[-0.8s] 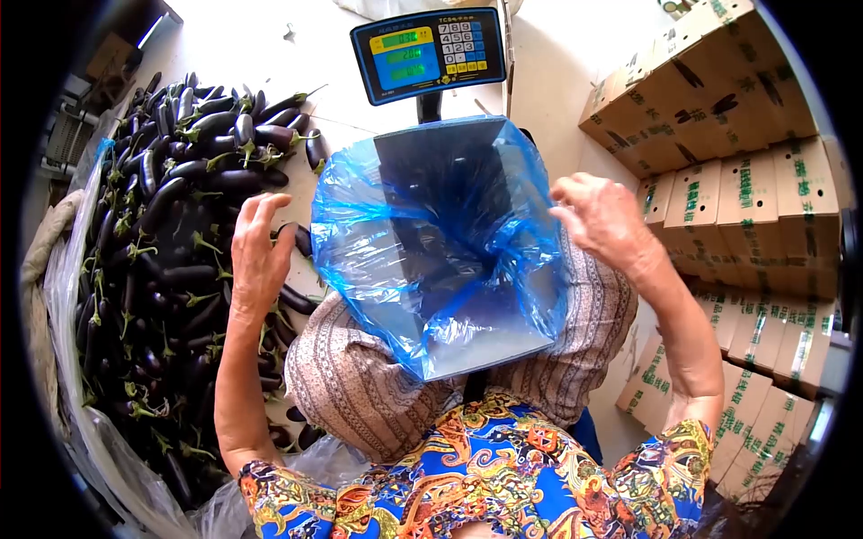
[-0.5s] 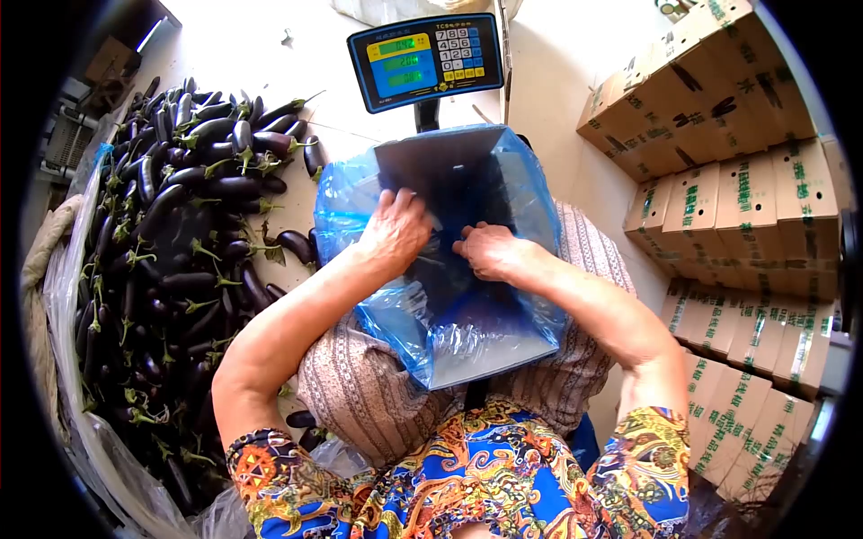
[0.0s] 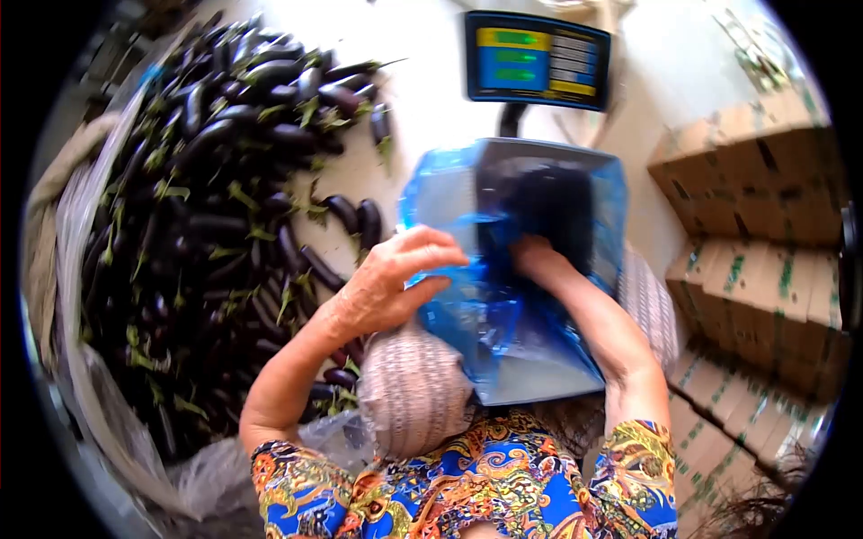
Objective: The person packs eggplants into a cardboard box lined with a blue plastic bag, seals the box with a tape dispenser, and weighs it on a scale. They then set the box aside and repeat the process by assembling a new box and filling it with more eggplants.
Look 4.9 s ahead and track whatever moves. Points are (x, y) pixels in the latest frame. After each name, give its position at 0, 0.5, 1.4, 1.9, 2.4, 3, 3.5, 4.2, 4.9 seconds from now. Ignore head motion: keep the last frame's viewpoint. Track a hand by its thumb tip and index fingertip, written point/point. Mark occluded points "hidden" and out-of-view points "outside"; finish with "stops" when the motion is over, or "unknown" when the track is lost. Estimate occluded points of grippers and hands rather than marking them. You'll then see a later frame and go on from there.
blue plastic bag: (510, 269) (536, 240) (518, 228) (488, 246) (488, 246) (488, 246) (488, 246) (493, 257) (496, 254)
dark purple eggplant: hidden (313, 389) (305, 389) (281, 282) (543, 275) hidden hidden hidden hidden
dark purple eggplant: hidden (224, 272) (224, 272) (224, 272) (224, 272) (224, 272) (224, 272) (307, 143) (530, 237)
left hand: (435, 277)/(453, 257) (283, 357)/(284, 352) (306, 395)/(306, 384) (305, 343)/(274, 300) (314, 394)/(303, 388) (319, 371)/(308, 370) (238, 215)/(235, 224) (305, 186)/(331, 157) (458, 261)/(470, 252)
right hand: (513, 263)/(512, 253) (495, 243)/(495, 235) (522, 288)/(512, 271) (311, 334)/(326, 237) (511, 277)/(525, 249) (466, 235)/(471, 217) (474, 242)/(479, 227) (518, 235)/(521, 231) (504, 226)/(519, 220)

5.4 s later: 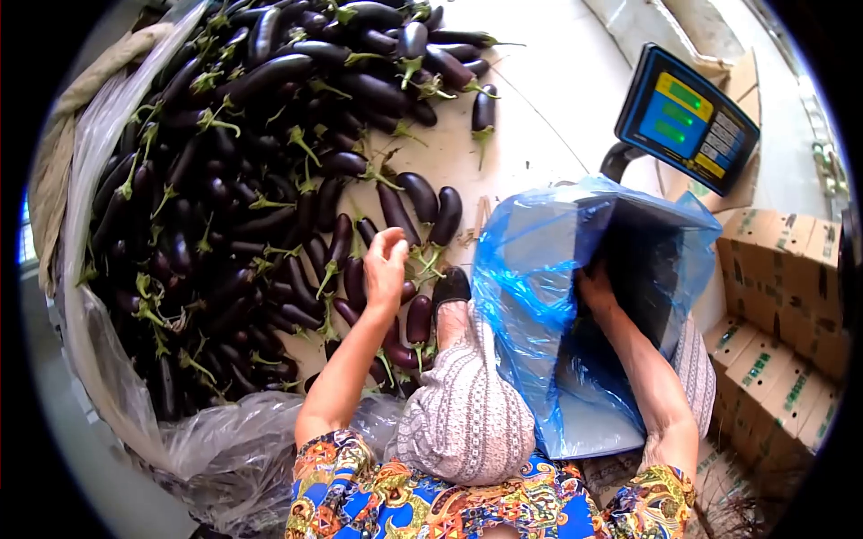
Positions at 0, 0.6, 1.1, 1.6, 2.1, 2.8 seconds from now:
dark purple eggplant: (396, 214) (394, 236) (699, 239) (627, 270) hidden hidden
dark purple eggplant: (225, 289) (225, 289) (225, 289) (225, 289) (225, 289) (254, 280)
left hand: (407, 241)/(401, 229) (397, 245)/(385, 232) (650, 286)/(673, 194) (399, 298)/(399, 286) (254, 323)/(233, 311) (266, 288)/(243, 261)
right hand: (567, 264)/(594, 243) (572, 271)/(598, 257) (736, 297)/(692, 207) (617, 289)/(639, 258) (607, 265)/(620, 251) (611, 325)/(609, 307)

